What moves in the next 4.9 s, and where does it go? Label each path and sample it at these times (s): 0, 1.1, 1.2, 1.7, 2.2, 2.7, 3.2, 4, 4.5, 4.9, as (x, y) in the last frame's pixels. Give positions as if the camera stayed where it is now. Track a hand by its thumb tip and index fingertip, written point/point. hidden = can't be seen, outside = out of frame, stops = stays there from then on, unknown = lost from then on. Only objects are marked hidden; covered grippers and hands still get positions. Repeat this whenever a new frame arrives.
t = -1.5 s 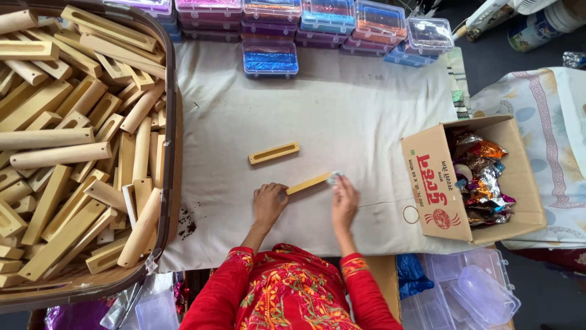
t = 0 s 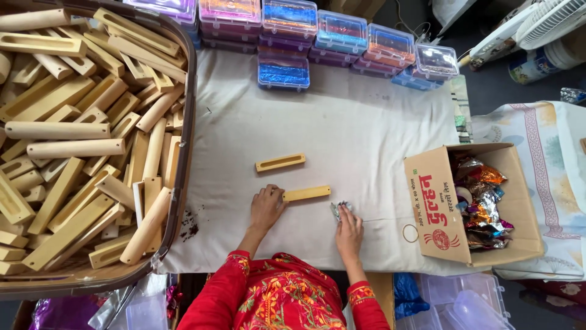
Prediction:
small crumpled blue-white cloth: (340, 211) (313, 191) (326, 186) (330, 188) (299, 200) (297, 201) (326, 195) (326, 190) (346, 205) (344, 204)
left hand: (288, 202)/(282, 190) (289, 199)/(289, 194) (289, 199)/(289, 195) (290, 199)/(290, 195) (287, 200)/(289, 195) (289, 200)/(291, 195) (290, 199)/(290, 195) (291, 198)/(291, 193) (290, 197)/(294, 190) (294, 212)/(292, 198)
right hand: (339, 220)/(341, 204) (322, 211)/(311, 187) (333, 202)/(324, 180) (336, 204)/(329, 183) (308, 218)/(297, 195) (308, 215)/(299, 192) (324, 210)/(319, 190) (332, 205)/(325, 185) (343, 218)/(345, 202) (338, 213)/(344, 201)

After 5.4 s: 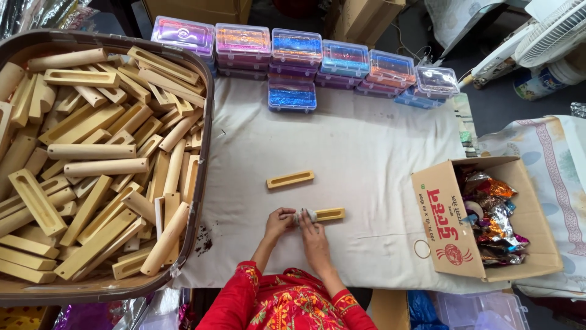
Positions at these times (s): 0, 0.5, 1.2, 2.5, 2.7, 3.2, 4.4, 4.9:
small crumpled blue-white cloth: (305, 217) (326, 207) (312, 216) (342, 199) (316, 205) (308, 217) (307, 211) (312, 217)
right hand: (316, 228)/(313, 209) (327, 221)/(322, 203) (318, 233)/(308, 211) (347, 213)/(340, 197) (327, 221)/(318, 204) (312, 223)/(310, 212) (315, 226)/(307, 208) (320, 228)/(317, 210)

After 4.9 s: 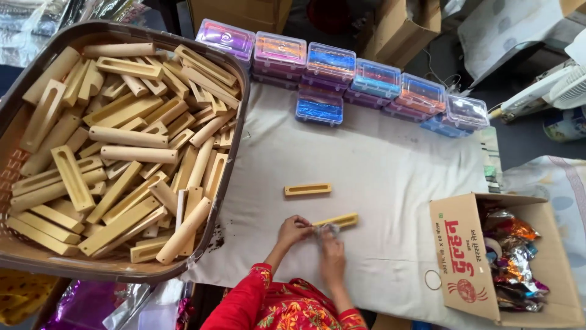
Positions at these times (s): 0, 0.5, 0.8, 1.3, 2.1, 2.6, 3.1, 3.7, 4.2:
small crumpled blue-white cloth: (326, 231) (318, 233) (346, 223) (350, 213) (367, 241) (341, 224) (347, 217) (328, 226) (351, 223)
left hand: (313, 227)/(307, 224) (312, 229)/(305, 225) (315, 229)/(306, 224) (310, 228)/(304, 224) (316, 229)/(312, 211) (312, 227)/(313, 221) (312, 227)/(314, 224) stops
right hand: (333, 243)/(332, 225) (323, 234)/(323, 225) (349, 227)/(349, 216) (354, 231)/(351, 208) (363, 253)/(366, 239) (343, 237)/(348, 221) (342, 231)/(340, 215) (332, 240)/(327, 221) (345, 239)/(343, 221)

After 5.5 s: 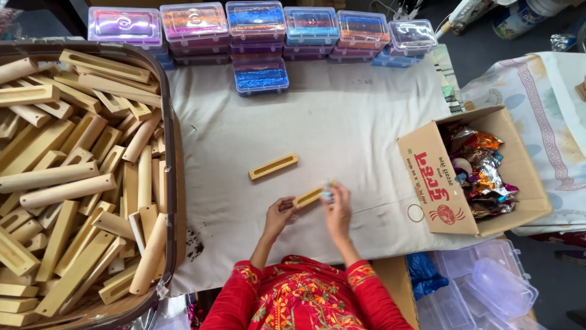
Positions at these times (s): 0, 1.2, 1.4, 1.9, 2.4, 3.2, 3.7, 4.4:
slotted wooden incense holder: (312, 196) (321, 197) (320, 200) (319, 197) (321, 197) (319, 200) (302, 195) (255, 144)
small crumpled blue-white cloth: (328, 193) (305, 206) (316, 203) (308, 195) (307, 200) (330, 187) (356, 197) (352, 196)
left hand: (297, 206)/(293, 197) (297, 207)/(293, 203) (297, 208)/(292, 204) (296, 205)/(291, 202) (298, 206)/(292, 202) (300, 207)/(295, 205) (277, 199)/(273, 196) (261, 183)/(259, 174)
right hand: (322, 200)/(329, 188) (307, 208)/(311, 198) (316, 206)/(320, 196) (313, 206)/(309, 193) (310, 210)/(309, 199) (333, 194)/(328, 185) (350, 208)/(354, 197) (345, 209)/(350, 196)

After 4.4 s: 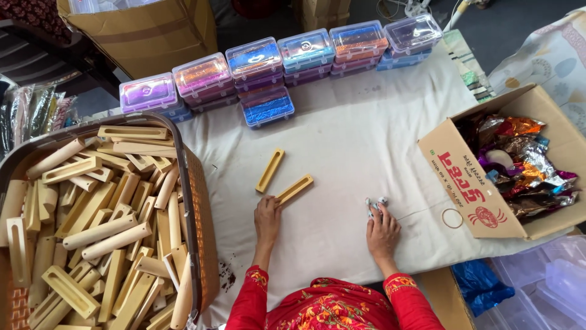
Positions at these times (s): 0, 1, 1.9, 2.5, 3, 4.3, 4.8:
slotted wooden incense holder: (294, 190) (332, 203) (333, 198) (336, 202) (334, 203) (331, 199) (330, 198)
small crumpled blue-white cloth: (375, 205) (350, 210) (321, 222) (328, 231) (344, 198) (340, 228) (340, 218)
left hand: (281, 206)/(278, 198) (311, 214)/(317, 214) (316, 217)/(322, 216) (318, 219)/(323, 216) (320, 218)/(323, 217) (315, 216)/(318, 213) (315, 216)/(317, 213)
right hand: (370, 220)/(373, 206) (350, 220)/(351, 205) (337, 232)/(324, 217) (338, 234)/(325, 214) (350, 214)/(340, 194) (342, 215)/(333, 194) (342, 209)/(331, 188)

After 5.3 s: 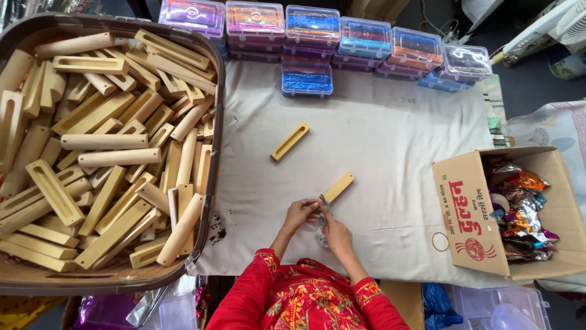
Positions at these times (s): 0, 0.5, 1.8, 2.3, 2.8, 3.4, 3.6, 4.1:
small crumpled blue-white cloth: (322, 231) (324, 231) (339, 218) (345, 204) (343, 210) (353, 226) (371, 214) (326, 197)
right hand: (327, 225)/(323, 200) (330, 222)/(326, 197) (344, 210)/(342, 188) (348, 197)/(348, 175) (347, 203)/(346, 184) (347, 233)/(351, 216) (367, 219)/(367, 204) (329, 200)/(327, 190)

